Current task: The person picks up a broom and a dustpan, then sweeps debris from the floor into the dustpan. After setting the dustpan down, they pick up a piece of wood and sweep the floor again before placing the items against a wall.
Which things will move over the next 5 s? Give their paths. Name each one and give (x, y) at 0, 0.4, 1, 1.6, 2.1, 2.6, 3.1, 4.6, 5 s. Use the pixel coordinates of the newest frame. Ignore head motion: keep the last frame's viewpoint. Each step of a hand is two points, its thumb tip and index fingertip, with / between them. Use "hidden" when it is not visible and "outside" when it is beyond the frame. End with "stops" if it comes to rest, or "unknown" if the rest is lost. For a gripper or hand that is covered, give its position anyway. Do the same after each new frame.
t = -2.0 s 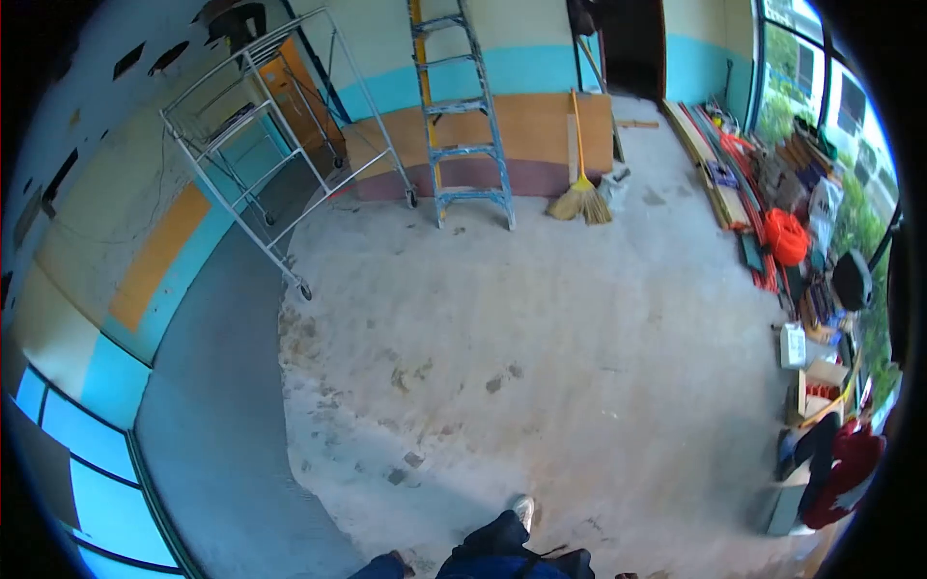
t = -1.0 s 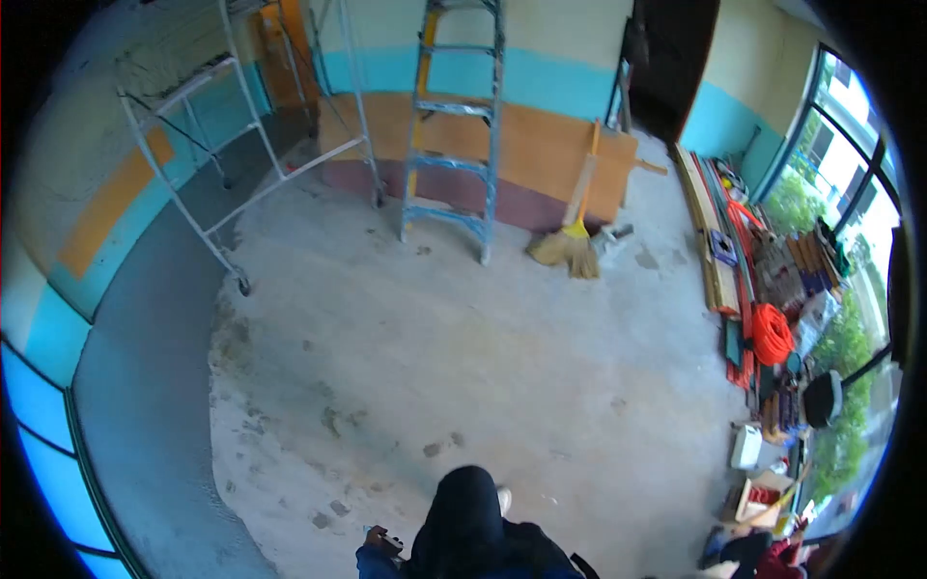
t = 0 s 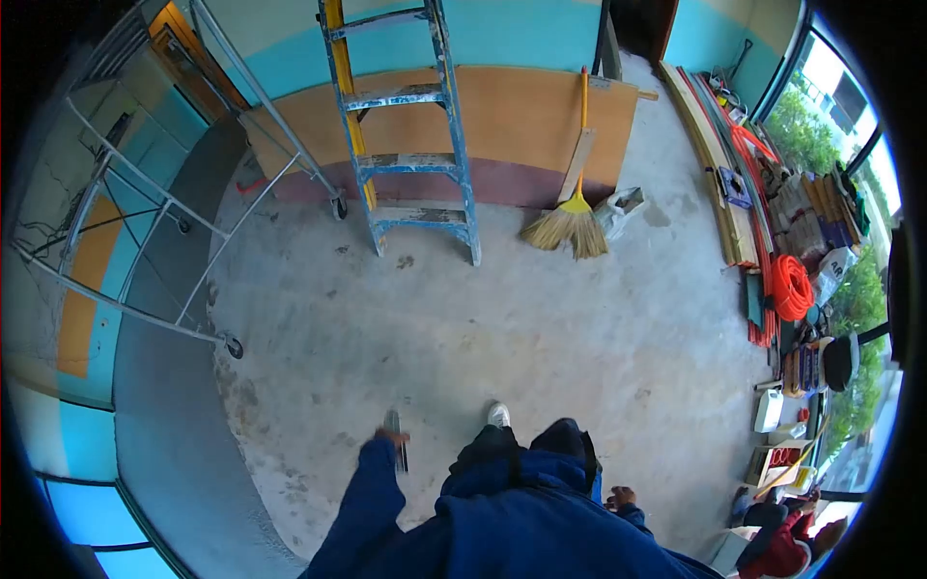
straw broom with orange handle: (579, 181) (579, 181) (579, 181) (579, 181) (578, 187) (569, 196) (568, 254) (296, 416) (278, 426)
metal dustpan with wooden handle: (571, 181) (571, 181) (571, 181) (571, 181) (571, 181) (570, 184) (564, 200) (540, 507) (512, 551)
small metal trowel: (397, 441) (424, 283) (412, 156) hidden hidden hidden hidden hidden hidden
left hand: (406, 439)/(395, 440) (430, 280)/(413, 273) (424, 165)/(421, 154) (433, 156)/(436, 150) (468, 180)/(462, 170) (595, 133)/(600, 130) (571, 145)/(578, 142) (578, 525)/(575, 519) outside
right hand: (614, 488)/(611, 487) (598, 438)/(596, 441) (594, 279)/(595, 284) (598, 201)/(608, 199) (582, 70)/(580, 60) (608, 87)/(606, 83) (596, 217)/(598, 222) (297, 454)/(296, 449) (273, 491)/(272, 490)

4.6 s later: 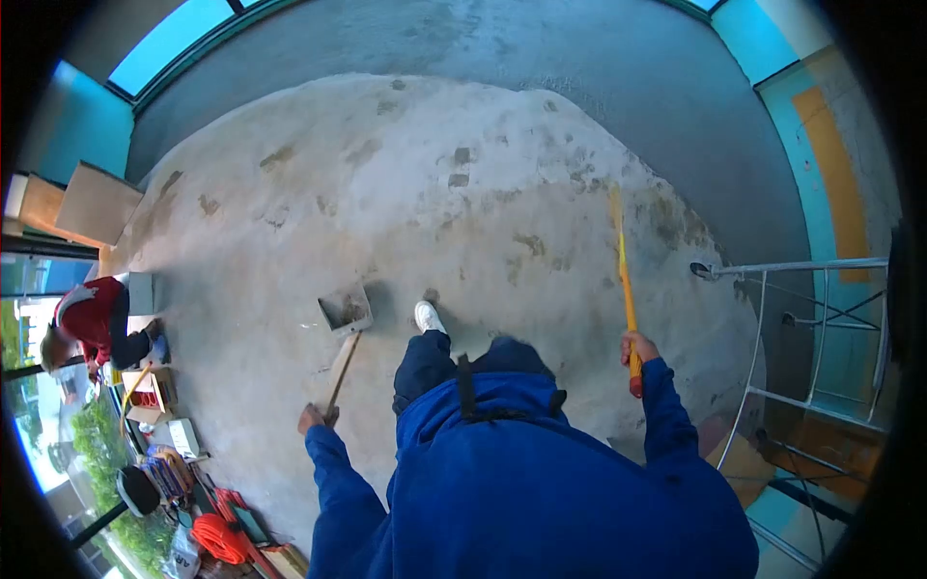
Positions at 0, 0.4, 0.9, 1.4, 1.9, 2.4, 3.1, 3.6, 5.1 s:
straw broom with orange handle: (626, 282) (634, 245) (469, 190) (541, 154) (529, 174) (524, 109) (418, 90) (368, 27) (284, 78)
metal dustpan with wooden handle: (348, 333) (344, 262) (348, 240) (346, 234) (344, 228) (341, 225) (368, 189) (367, 184) (320, 154)
left hand: (309, 404)/(316, 404) (275, 274)/(280, 279) (293, 205)/(294, 211) (286, 196)/(288, 205) (304, 189)/(299, 195) (307, 183)/(297, 196) (318, 153)/(320, 164) (316, 164)/(323, 172) (277, 98)/(279, 105)
right hand: (628, 333)/(631, 341) (632, 239)/(635, 243) (466, 163)/(468, 168) (565, 100)/(560, 107) (508, 139)/(510, 141) (527, 33)/(525, 39) (438, 21)/(440, 24) outside outside/(257, 8)

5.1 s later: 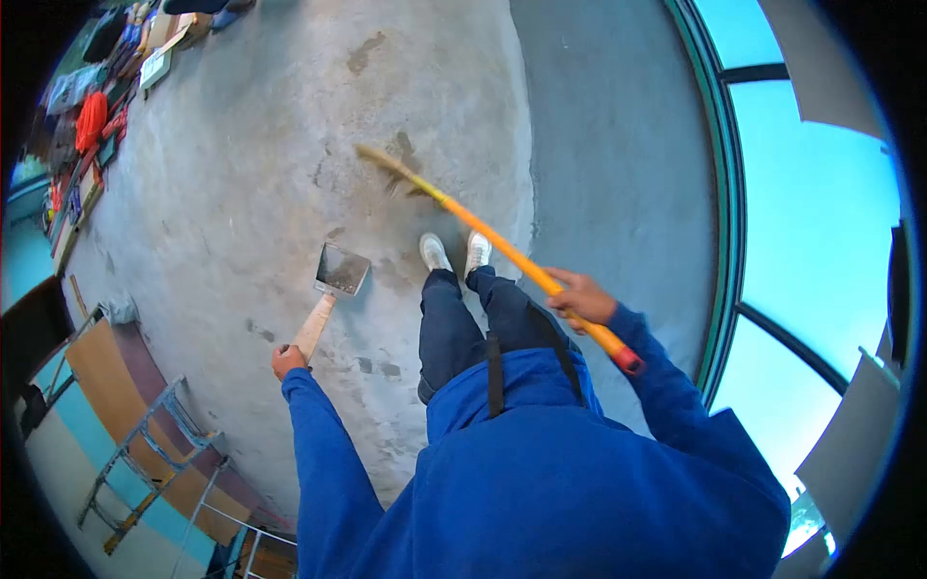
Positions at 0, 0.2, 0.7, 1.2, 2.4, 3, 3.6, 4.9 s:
straw broom with orange handle: (471, 220) (529, 140) (401, 156) outside outside (289, 18) (294, 134) (282, 96)
metal dustpan with wooden handle: (332, 292) (321, 293) (300, 275) (290, 244) (267, 199) (263, 220) (250, 260) (268, 291)
left hand: (291, 348)/(288, 345) (288, 340)/(285, 338) (285, 331)/(279, 330) (277, 295)/(271, 293) (286, 240)/(275, 241) (285, 251)/(276, 254) (259, 294)/(252, 298) (257, 328)/(253, 329)
right hand: (552, 302)/(544, 272) (601, 228)/(595, 196) (453, 194)/(449, 179) outside outside outside (350, 104)/(337, 103) (372, 75)/(376, 69)

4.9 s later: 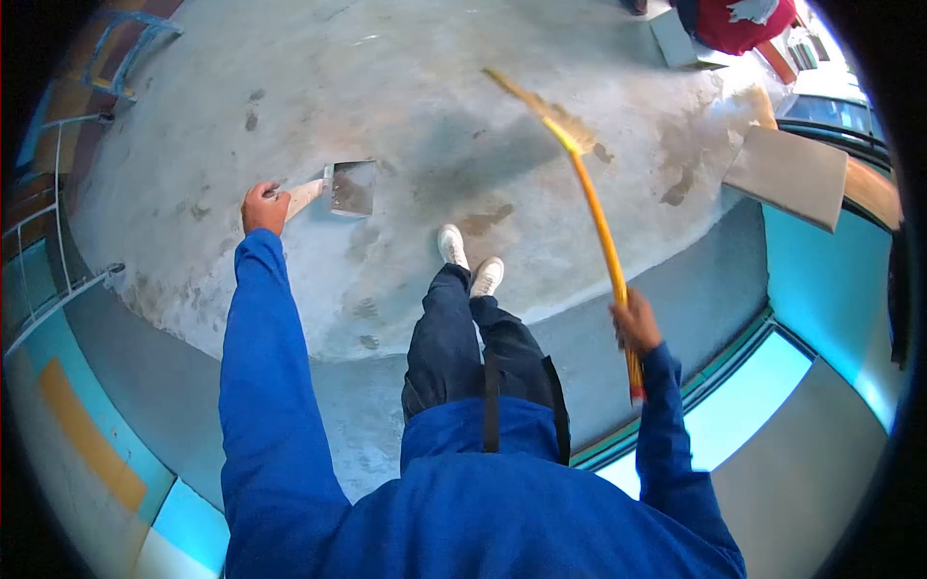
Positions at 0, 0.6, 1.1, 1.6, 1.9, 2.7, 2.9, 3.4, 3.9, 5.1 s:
straw broom with orange handle: (584, 177) (435, 159) (378, 65) (288, 114) outside outside outside (295, 91) (207, 152) (537, 178)
metal dustpan with wooden handle: (330, 190) (273, 190) (209, 203) (203, 212) (227, 183) (236, 174) (217, 175) (195, 211) (188, 288) (275, 326)
left hand: (280, 194)/(275, 186) (232, 218)/(238, 203) (172, 271)/(175, 256) (177, 259)/(175, 252) (179, 254)/(178, 258) (197, 259)/(196, 262) (184, 244)/(182, 250) (174, 249)/(174, 249) (187, 345)/(188, 338) (238, 381)/(231, 362)
right hand: (611, 303)/(616, 301) (507, 305)/(508, 298) (403, 121)/(411, 125) (338, 199)/(355, 198) outside/(498, 2) outside outside (368, 62)/(376, 56) (254, 128)/(258, 122) (580, 295)/(587, 265)

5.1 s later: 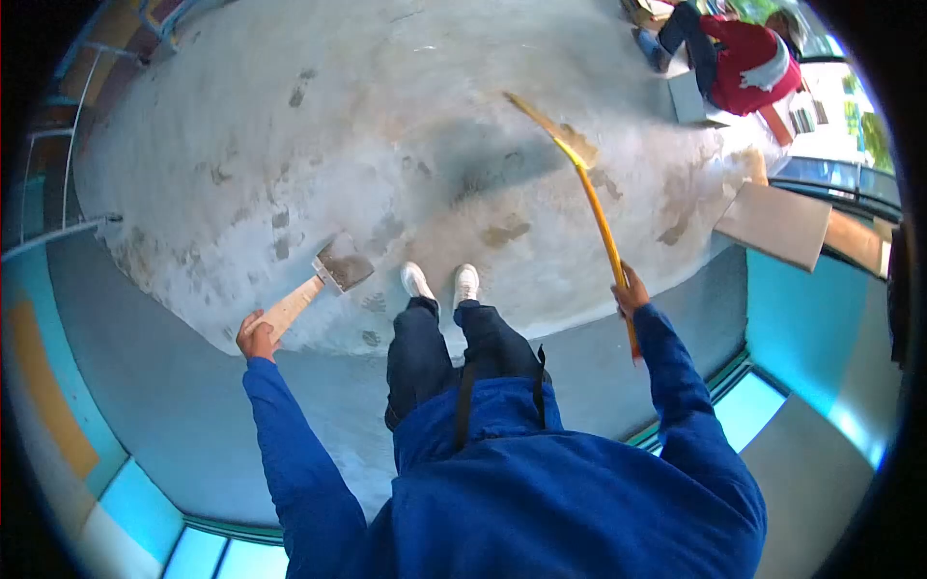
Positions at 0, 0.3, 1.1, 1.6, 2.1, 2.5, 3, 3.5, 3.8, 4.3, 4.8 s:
straw broom with orange handle: (588, 185) (535, 221) (538, 315) (445, 301) (501, 292) (383, 262) (400, 294) (411, 359) (441, 381) (386, 352) (372, 370)
metal dustpan with wooden handle: (323, 278) (357, 226) (378, 196) (407, 212) (381, 197) (364, 170) (348, 167) (346, 170) (355, 186) (359, 199) (355, 225)
left hand: (269, 328)/(261, 309) (279, 274)/(276, 253) (365, 168)/(369, 164) (403, 177)/(401, 170) (374, 159)/(373, 158) (360, 147)/(360, 144) (345, 161)/(347, 155) (322, 155)/(328, 152) (321, 165)/(327, 162) (345, 182)/(350, 178) (340, 206)/(345, 201)
right hand: (613, 284)/(619, 261) (545, 290)/(549, 274) (495, 366)/(509, 356) (411, 399)/(431, 385) (444, 336)/(451, 335) (330, 375)/(351, 359) (346, 337)/(355, 336) (324, 427)/(346, 422) (391, 390)/(393, 391) (309, 426)/(331, 418) (331, 386)/(330, 386)

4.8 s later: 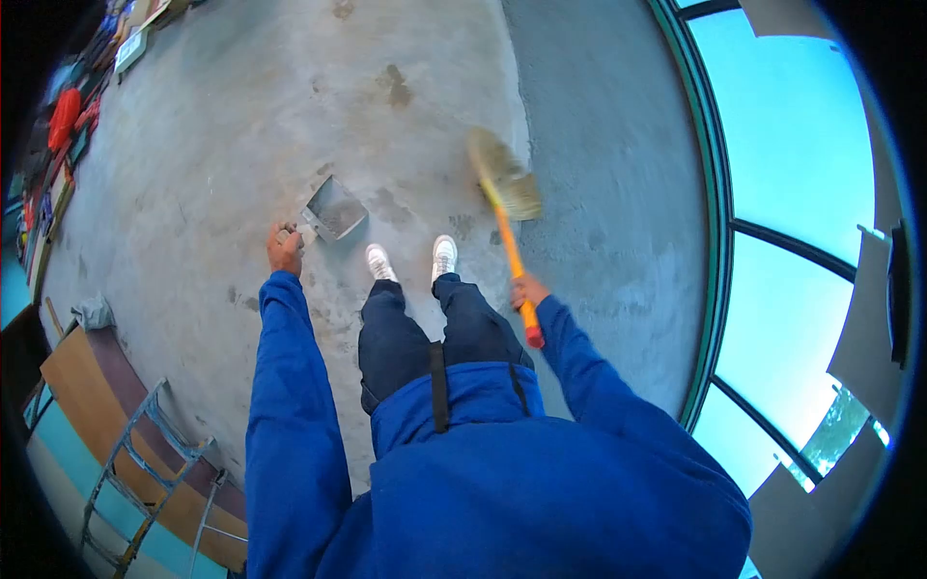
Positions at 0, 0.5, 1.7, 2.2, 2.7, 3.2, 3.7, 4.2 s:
straw broom with orange handle: (504, 226) (500, 268) (469, 374) (395, 386) (439, 404) (285, 359) (343, 398) (278, 389)
metal dustpan with wooden handle: (319, 219) (297, 243) (319, 260) (322, 290) (285, 294) (248, 253) (240, 253) (251, 276)
left hand: (296, 233)/(294, 228) (267, 240)/(268, 240) (288, 268)/(290, 259) (305, 279)/(306, 272) (250, 270)/(257, 263) (236, 244)/(239, 237) (212, 249)/(218, 241) (221, 268)/(233, 251)
right hand: (516, 277)/(516, 279) (527, 379)/(526, 367) (457, 406)/(458, 413) (404, 476)/(405, 459) (409, 430)/(410, 430) (279, 449)/(289, 431) (316, 426)/(315, 428) (253, 463)/(257, 452)

